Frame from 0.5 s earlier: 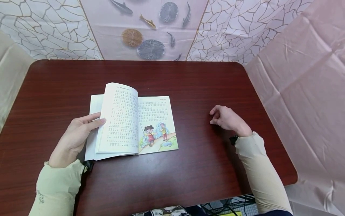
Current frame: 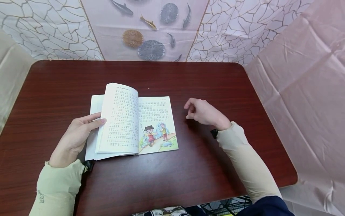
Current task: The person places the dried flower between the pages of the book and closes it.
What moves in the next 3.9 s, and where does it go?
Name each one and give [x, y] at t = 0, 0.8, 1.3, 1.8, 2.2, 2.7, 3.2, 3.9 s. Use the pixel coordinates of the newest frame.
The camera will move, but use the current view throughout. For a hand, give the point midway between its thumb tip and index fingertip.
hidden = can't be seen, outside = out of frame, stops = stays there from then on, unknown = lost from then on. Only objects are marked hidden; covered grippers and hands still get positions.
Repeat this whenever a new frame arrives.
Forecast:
small pink dried flower: [187, 118] [160, 117] stops
right hand: [189, 113] [163, 113] [162, 113] [164, 116] [165, 115] [167, 112] [174, 107] [192, 101]

